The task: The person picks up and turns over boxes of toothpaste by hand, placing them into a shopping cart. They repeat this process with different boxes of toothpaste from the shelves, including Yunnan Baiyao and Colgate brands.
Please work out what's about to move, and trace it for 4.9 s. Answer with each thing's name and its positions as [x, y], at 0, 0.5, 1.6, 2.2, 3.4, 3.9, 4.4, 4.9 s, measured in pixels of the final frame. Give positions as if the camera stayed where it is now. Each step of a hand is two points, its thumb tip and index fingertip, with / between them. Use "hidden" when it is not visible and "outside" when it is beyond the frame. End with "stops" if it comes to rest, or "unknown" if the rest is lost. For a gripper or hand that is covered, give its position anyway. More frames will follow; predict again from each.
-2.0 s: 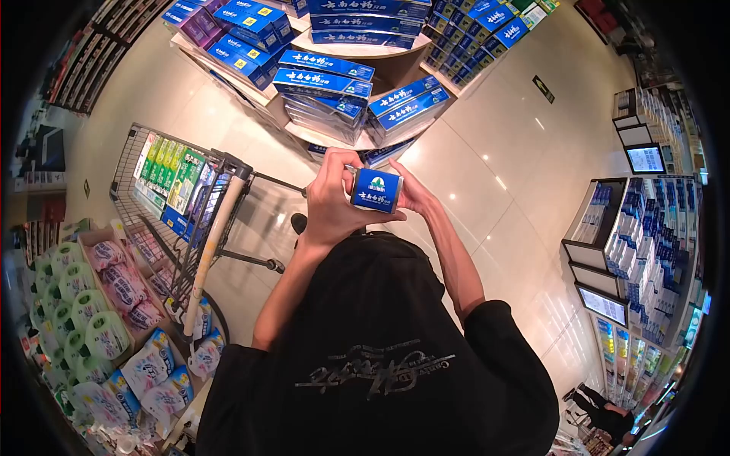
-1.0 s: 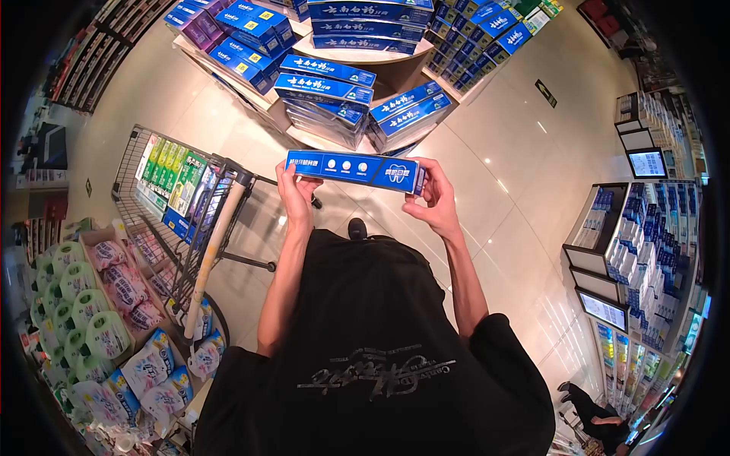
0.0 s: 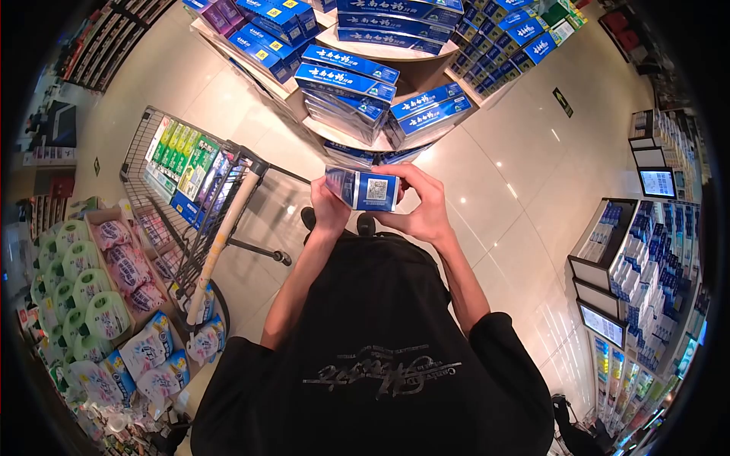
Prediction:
slim blue Yunnan Baiyao toothpaste box: [364, 189] [327, 203] [161, 204] [181, 227] [192, 242] [198, 240] [120, 196] hidden
wire shopping cart: [192, 202] [192, 202] [192, 202] [192, 202] [192, 210] [192, 205] [154, 175] [130, 153]
left hand: [325, 175]/[349, 167] [279, 239]/[262, 199] [162, 218]/[152, 207] [178, 230]/[174, 216] [196, 286]/[188, 282] [197, 281]/[188, 278] [176, 256]/[167, 255] [136, 221]/[133, 227]
right hand: [377, 210]/[377, 171] [399, 182]/[389, 166] [214, 163]/[217, 138] [160, 209]/[144, 208] [198, 239]/[190, 234] [205, 244]/[196, 233] [138, 168]/[137, 161] [335, 233]/[338, 230]

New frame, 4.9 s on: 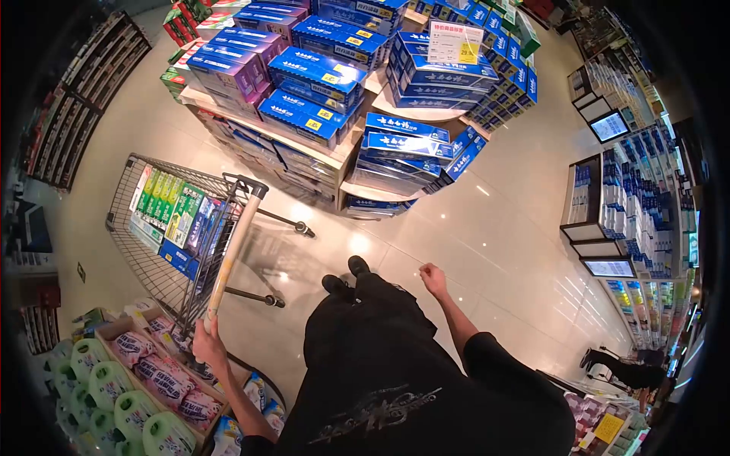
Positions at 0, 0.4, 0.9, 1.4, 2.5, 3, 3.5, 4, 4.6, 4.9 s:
wire shopping cart: [186, 234] [169, 219] [152, 197] [136, 186] [130, 181] [133, 182] [133, 185] [137, 184] [144, 195] [150, 193]
large blue toothpaste pack with yellow sticker: [318, 75] [318, 75] [318, 75] [318, 75] [298, 88] [301, 81] [292, 82] [300, 77] [269, 101] [269, 101]
left hand: [211, 317]/[204, 325] [190, 288]/[178, 296] [174, 218]/[164, 229] [156, 198]/[148, 212] [147, 194]/[142, 205] [148, 195]/[144, 201] [148, 196]/[144, 202] [144, 203]/[141, 203] [144, 208]/[140, 217] [144, 209]/[140, 216]
right hand: [422, 271]/[421, 268] [421, 274]/[424, 273] [339, 127]/[340, 108] [330, 105]/[338, 76] [330, 108]/[334, 87] [328, 107]/[348, 101] [329, 95]/[341, 81] [335, 95]/[345, 78] [300, 190]/[299, 170] [315, 180]/[318, 174]

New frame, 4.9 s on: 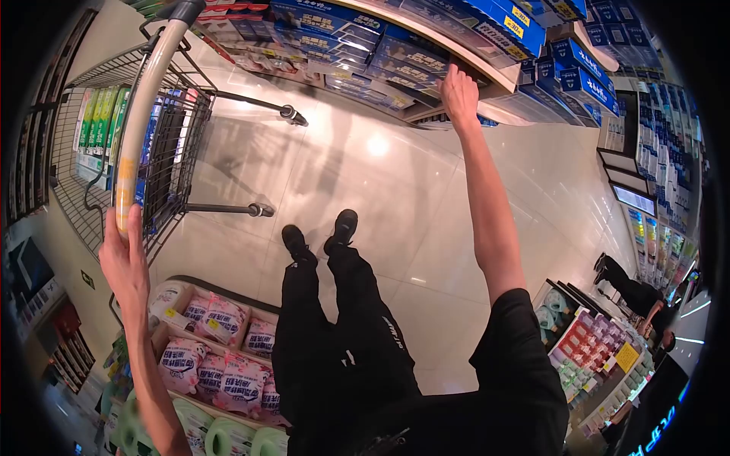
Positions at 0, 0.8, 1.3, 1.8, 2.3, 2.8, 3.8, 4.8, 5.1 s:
wire shopping cart: [128, 146] [122, 143] [80, 178] stops
blue and yellow toothpaste twin pack: [424, 59] [430, 82] [414, 164] [372, 215] [364, 193] [376, 138] [390, 142] [382, 120] [383, 127]
left hand: [130, 208]/[128, 219] [131, 205]/[126, 216] [127, 249]/[97, 230] [97, 198]/[123, 85] [187, 171]/[235, 127] [182, 113]/[237, 85] [192, 170]/[208, 80] [235, 131]/[238, 56] [246, 133]/[238, 72]
right hand: [442, 80]/[448, 73] [450, 84]/[451, 76] [460, 189]/[446, 130] [636, 171]/[558, 107] [503, 212]/[489, 174] [525, 173]/[504, 141] [534, 214]/[547, 152] [482, 212]/[525, 135] [475, 191]/[510, 151]

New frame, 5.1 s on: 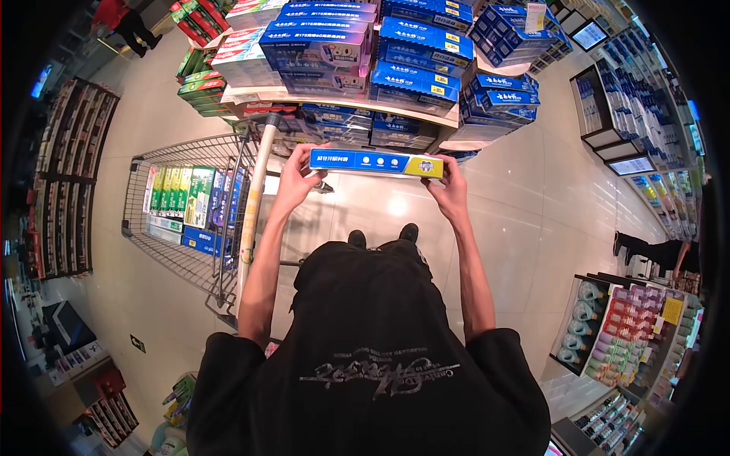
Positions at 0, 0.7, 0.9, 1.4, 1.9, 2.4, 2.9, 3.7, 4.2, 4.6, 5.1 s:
blue and yellow toothpaste twin pack: [376, 164] [370, 162] [397, 172] [371, 164] [373, 165] [351, 195] [364, 189] [253, 209] [151, 197] [148, 189] [146, 183]
left hand: [327, 175]/[322, 152] [332, 169]/[339, 137] [378, 189]/[386, 141] [356, 181]/[361, 135] [326, 177]/[323, 154] [331, 162]/[344, 163] [346, 198]/[332, 175] [270, 244]/[262, 225] [155, 194]/[161, 196] [150, 183]/[156, 186] [152, 175]/[163, 178]
right hand: [425, 181]/[432, 158] [414, 184]/[419, 163] [383, 192]/[386, 168] [397, 188]/[401, 170] [417, 184]/[423, 152] [341, 217]/[359, 159] [401, 208]/[410, 149] [323, 137]/[291, 155] [232, 168]/[229, 143] [232, 164]/[240, 143] [236, 163]/[243, 145]

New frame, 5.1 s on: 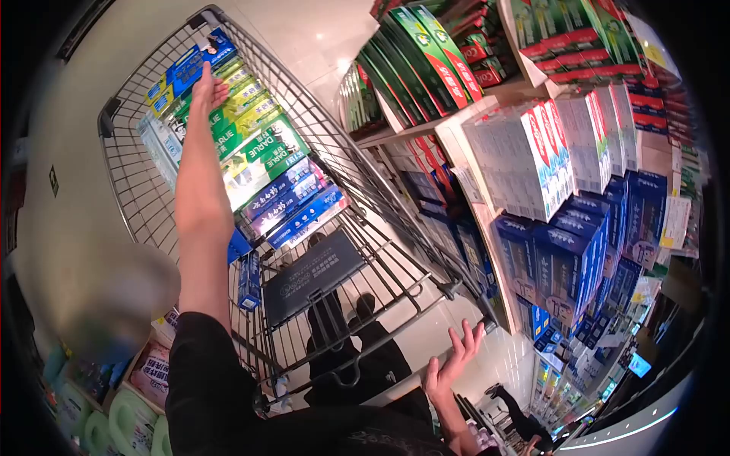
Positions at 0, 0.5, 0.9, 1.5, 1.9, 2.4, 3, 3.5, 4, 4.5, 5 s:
wire shopping cart: [274, 222] [274, 222] [273, 231] [305, 251] [309, 277] [321, 290] [337, 307] [350, 326] [375, 343] [386, 404] [386, 404]
blue and yellow toothpaste twin pack: [497, 322] [497, 322] [497, 322] [497, 322] [491, 311] [492, 306] [488, 324] [489, 314] [495, 326] [505, 424] [503, 424]
left hand: [210, 61]/[221, 80] [398, 376]/[400, 366] [418, 389]/[413, 376] [411, 379]/[399, 362] [412, 379]/[400, 363] [411, 374]/[399, 355] [412, 369]/[395, 351] [411, 366]/[397, 345] [413, 366]/[399, 347] [493, 423]/[505, 409] [482, 407]/[486, 393]
right hand: [433, 354]/[452, 329] [436, 363]/[472, 342] [444, 345]/[455, 333] [491, 314]/[495, 312] [489, 310]/[498, 306] [490, 309]/[497, 304] [475, 299]/[492, 292] [489, 306]/[501, 301] [494, 317]/[499, 311] [498, 405]/[512, 383] [527, 398]/[521, 383]

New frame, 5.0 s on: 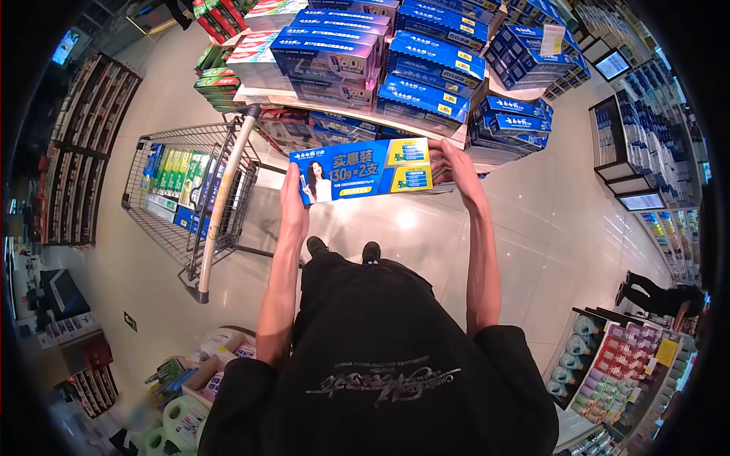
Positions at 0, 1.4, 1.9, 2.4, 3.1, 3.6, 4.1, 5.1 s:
blue and yellow toothpaste twin pack: [362, 170] [386, 180] [384, 170] [398, 203] [369, 172] [366, 173] [367, 187] [367, 189]
left hand: [289, 165]/[308, 159] [319, 195]/[332, 162] [319, 197]/[330, 166] [323, 205]/[327, 160] [326, 185]/[327, 175] [290, 182]/[313, 178] [303, 187]/[301, 159] [304, 178]/[308, 167]
right hand: [441, 143]/[428, 144] [444, 191]/[448, 163] [457, 183]/[448, 164] [468, 174]/[452, 160] [462, 180]/[428, 180] [429, 183]/[431, 169] [433, 179]/[426, 162] [434, 192]/[423, 176]

